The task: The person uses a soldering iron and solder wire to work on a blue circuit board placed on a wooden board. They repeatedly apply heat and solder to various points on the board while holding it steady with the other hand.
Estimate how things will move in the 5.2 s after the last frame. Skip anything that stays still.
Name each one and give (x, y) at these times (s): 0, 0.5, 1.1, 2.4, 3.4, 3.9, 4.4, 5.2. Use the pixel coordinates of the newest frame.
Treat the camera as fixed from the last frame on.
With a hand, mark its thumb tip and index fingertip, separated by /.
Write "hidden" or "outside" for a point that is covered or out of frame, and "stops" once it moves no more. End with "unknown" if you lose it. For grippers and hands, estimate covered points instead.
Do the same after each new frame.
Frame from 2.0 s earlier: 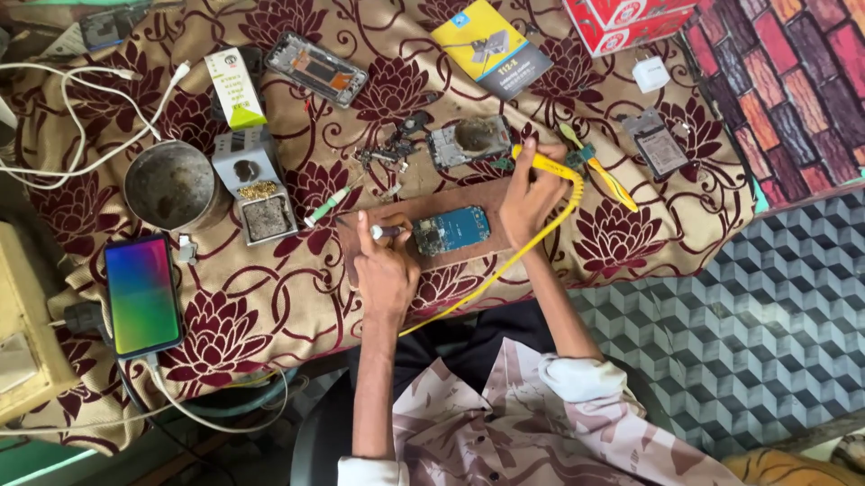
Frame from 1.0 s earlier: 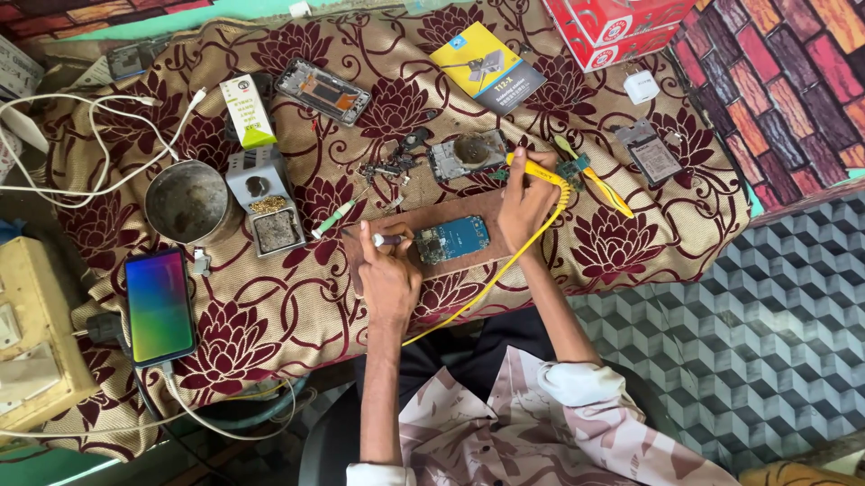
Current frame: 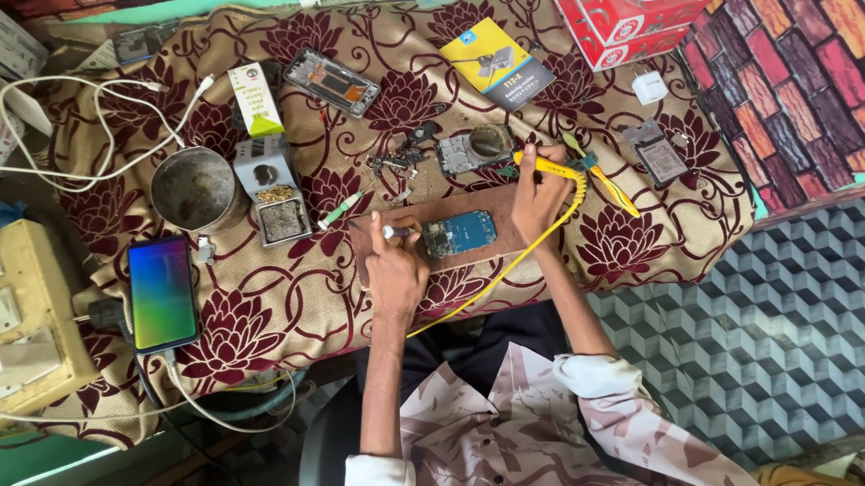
yellow soldering iron: (531, 162) (555, 166) (579, 209) (547, 221) (526, 216) (521, 220) (516, 213) (460, 166)
small purple screwdriver with white cap: (399, 232) (401, 232) (410, 229) (404, 214) (399, 213) (396, 214) stops
left hand: (408, 250)/(378, 217) (409, 248)/(377, 215) (415, 245)/(380, 212) (410, 232)/(379, 200) (407, 225)/(373, 201) (406, 219)/(370, 198) (405, 223)/(375, 202) (405, 226)/(380, 202)
right hand: (532, 146)/(531, 164) (563, 155)/(549, 166) (586, 215)/(574, 216) (555, 209)/(541, 216) (529, 207)/(518, 211) (527, 211)/(517, 216) (517, 202)/(508, 212) (440, 164)/(451, 179)

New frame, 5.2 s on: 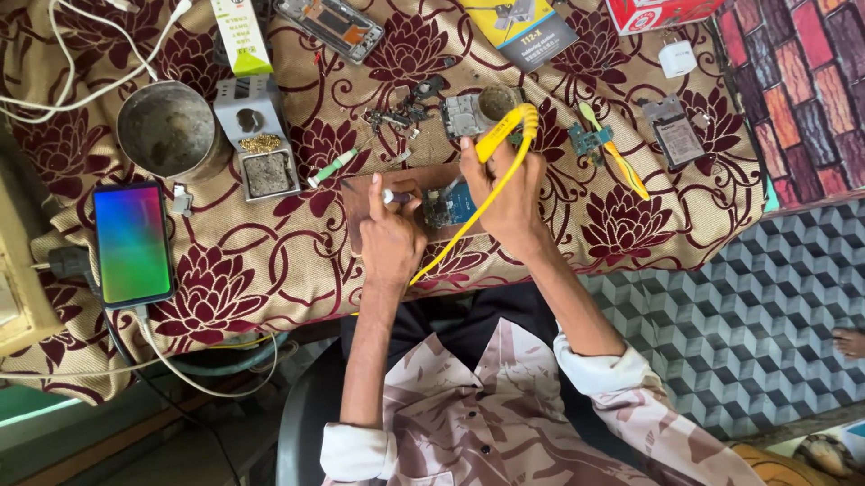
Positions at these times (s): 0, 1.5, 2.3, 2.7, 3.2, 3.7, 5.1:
yellow soldering iron: (485, 147) (587, 195) (594, 132) (597, 131) (608, 129) (609, 138) (602, 164)
small purple screwdriver with white cap: (399, 197) (412, 201) (422, 194) (426, 195) (433, 196) (431, 200) (424, 201)
left hand: (410, 207)/(385, 179) (439, 233)/(431, 222) (433, 203)/(434, 198) (438, 202)/(434, 192) (445, 201)/(436, 183) (445, 203)/(444, 193) (433, 207)/(409, 182)
right hand: (462, 143)/(473, 162) (585, 183)/(590, 183) (591, 119)/(593, 132) (590, 114)/(588, 131) (605, 114)/(601, 125) (609, 122)/(607, 141) (596, 152)/(588, 162)

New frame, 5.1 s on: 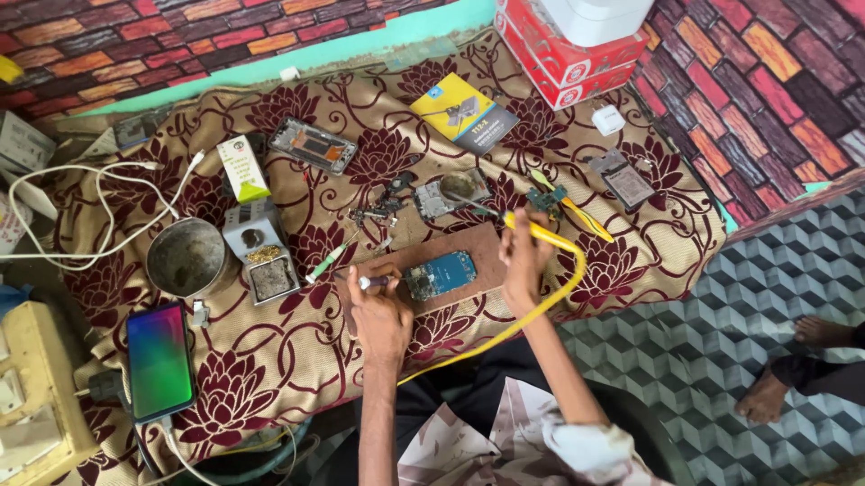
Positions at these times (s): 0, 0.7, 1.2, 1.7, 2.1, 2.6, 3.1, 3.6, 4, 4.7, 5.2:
yellow soldering iron: (522, 225) (523, 257) (514, 253) (509, 254) (507, 255) (513, 260) (514, 261) (507, 271) (512, 269) (501, 257) (497, 252)
left hand: (386, 286)/(359, 268) (391, 283)/(384, 282) (390, 276)/(377, 257) (390, 279)/(377, 264) (389, 283)/(392, 277) (393, 285)/(392, 278) (403, 290)/(398, 293) (397, 296)/(391, 284) (392, 289)/(390, 278) (384, 290)/(388, 279) (390, 283)/(387, 273)
right hand: (514, 217)/(510, 226) (523, 246)/(518, 255) (511, 243)/(509, 248) (507, 245)/(504, 249) (506, 244)/(503, 250) (515, 249)/(514, 250) (522, 254)/(521, 249) (522, 263)/(522, 251) (534, 263)/(542, 257) (514, 250)/(507, 244) (510, 245)/(505, 238)

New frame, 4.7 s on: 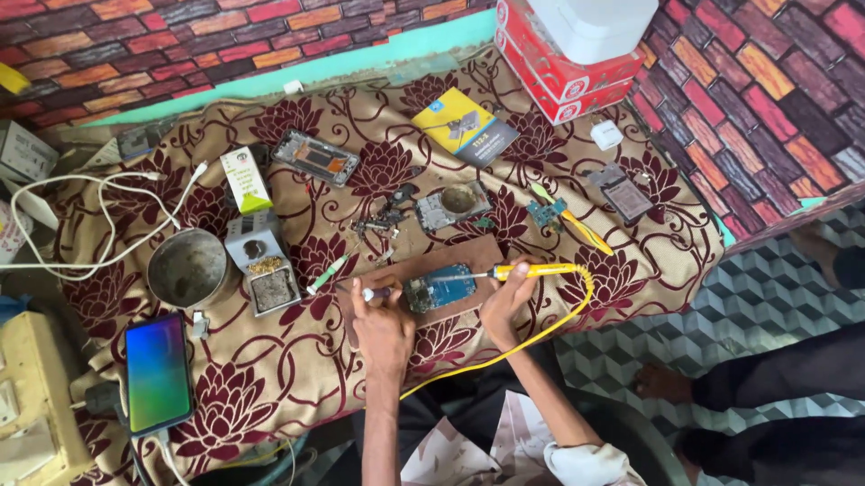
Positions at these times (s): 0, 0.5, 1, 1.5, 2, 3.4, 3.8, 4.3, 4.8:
yellow soldering iron: (510, 273) (505, 268) (499, 266) (467, 232) (461, 226) (498, 219) (498, 215) (535, 235) (527, 265)
left hand: (391, 306)/(395, 295) (397, 299)/(394, 289) (394, 308)/(393, 297) (390, 312)/(389, 297) (392, 304)/(363, 284) (391, 303)/(390, 293) (391, 302)/(388, 295) (394, 304)/(388, 297) (399, 305)/(399, 291)
right hand: (523, 266)/(515, 260) (519, 261)/(513, 253) (504, 255)/(499, 259) (461, 226)/(462, 226) (444, 233)/(452, 222) (498, 210)/(496, 214) (495, 210)/(494, 212) (544, 237)/(529, 236) (533, 267)/(527, 257)

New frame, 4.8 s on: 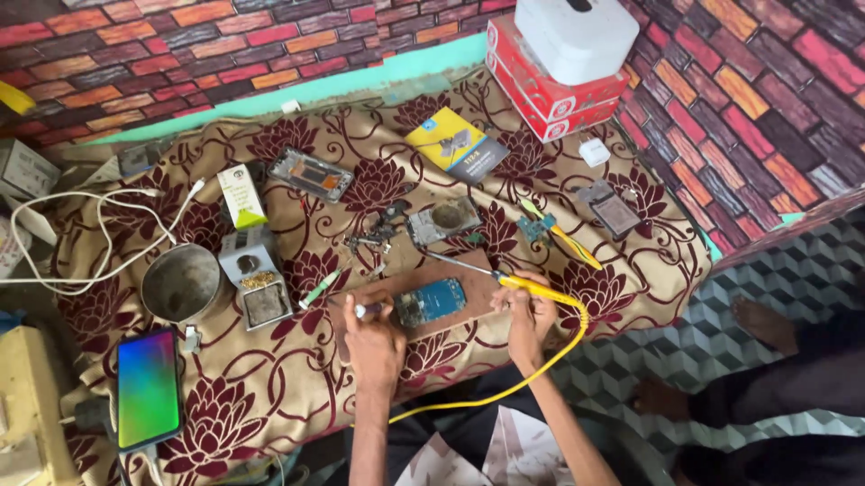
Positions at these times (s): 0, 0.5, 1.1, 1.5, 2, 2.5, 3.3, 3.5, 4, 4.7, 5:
yellow soldering iron: (514, 282) (508, 290) (492, 283) (490, 286) (486, 280) (429, 245) (461, 270) (493, 255) (484, 228) (516, 274) (500, 306)
left hand: (386, 323)/(386, 309) (386, 318)/(382, 313) (382, 315)/(381, 303) (379, 318)/(380, 310) (377, 316)/(379, 304) (380, 323)/(381, 319) (378, 318)/(378, 314) (377, 322)/(377, 313) (377, 325)/(371, 315) (379, 320)/(369, 303) (378, 319)/(377, 308)
right hand: (520, 285)/(514, 275) (518, 284)/(506, 284) (501, 276)/(492, 277) (498, 276)/(490, 283) (492, 267)/(485, 277) (416, 250)/(427, 248) (457, 256)/(468, 268) (495, 244)/(494, 254) (480, 221)/(478, 230) (533, 259)/(515, 270) (514, 296)/(501, 302)

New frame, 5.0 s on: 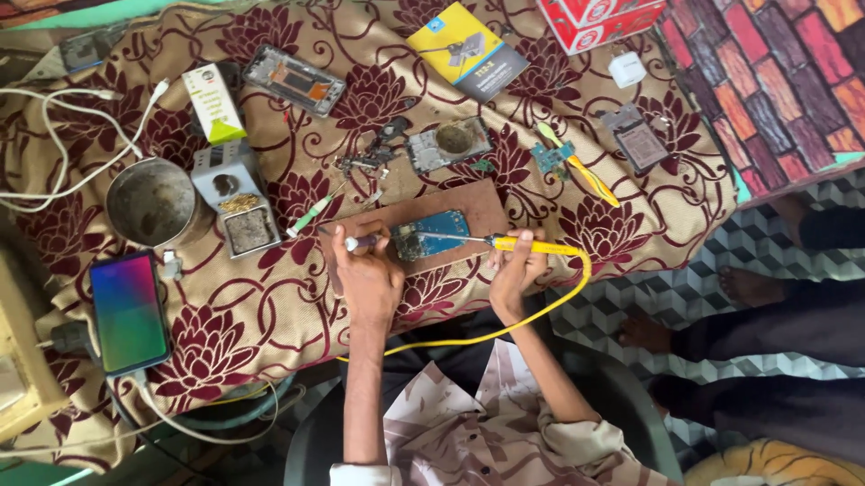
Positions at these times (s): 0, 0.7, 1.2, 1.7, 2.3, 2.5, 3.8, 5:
yellow soldering iron: (511, 244) (505, 237) (479, 210) (482, 197) (520, 162) (505, 158) (505, 236) (491, 223)
right hand: (528, 234)/(512, 240) (516, 226)/(507, 236) (480, 198)/(488, 211) (458, 191)/(470, 207) (525, 153)/(518, 165) (504, 146)/(500, 160) (522, 227)/(504, 233) (502, 205)/(494, 219)

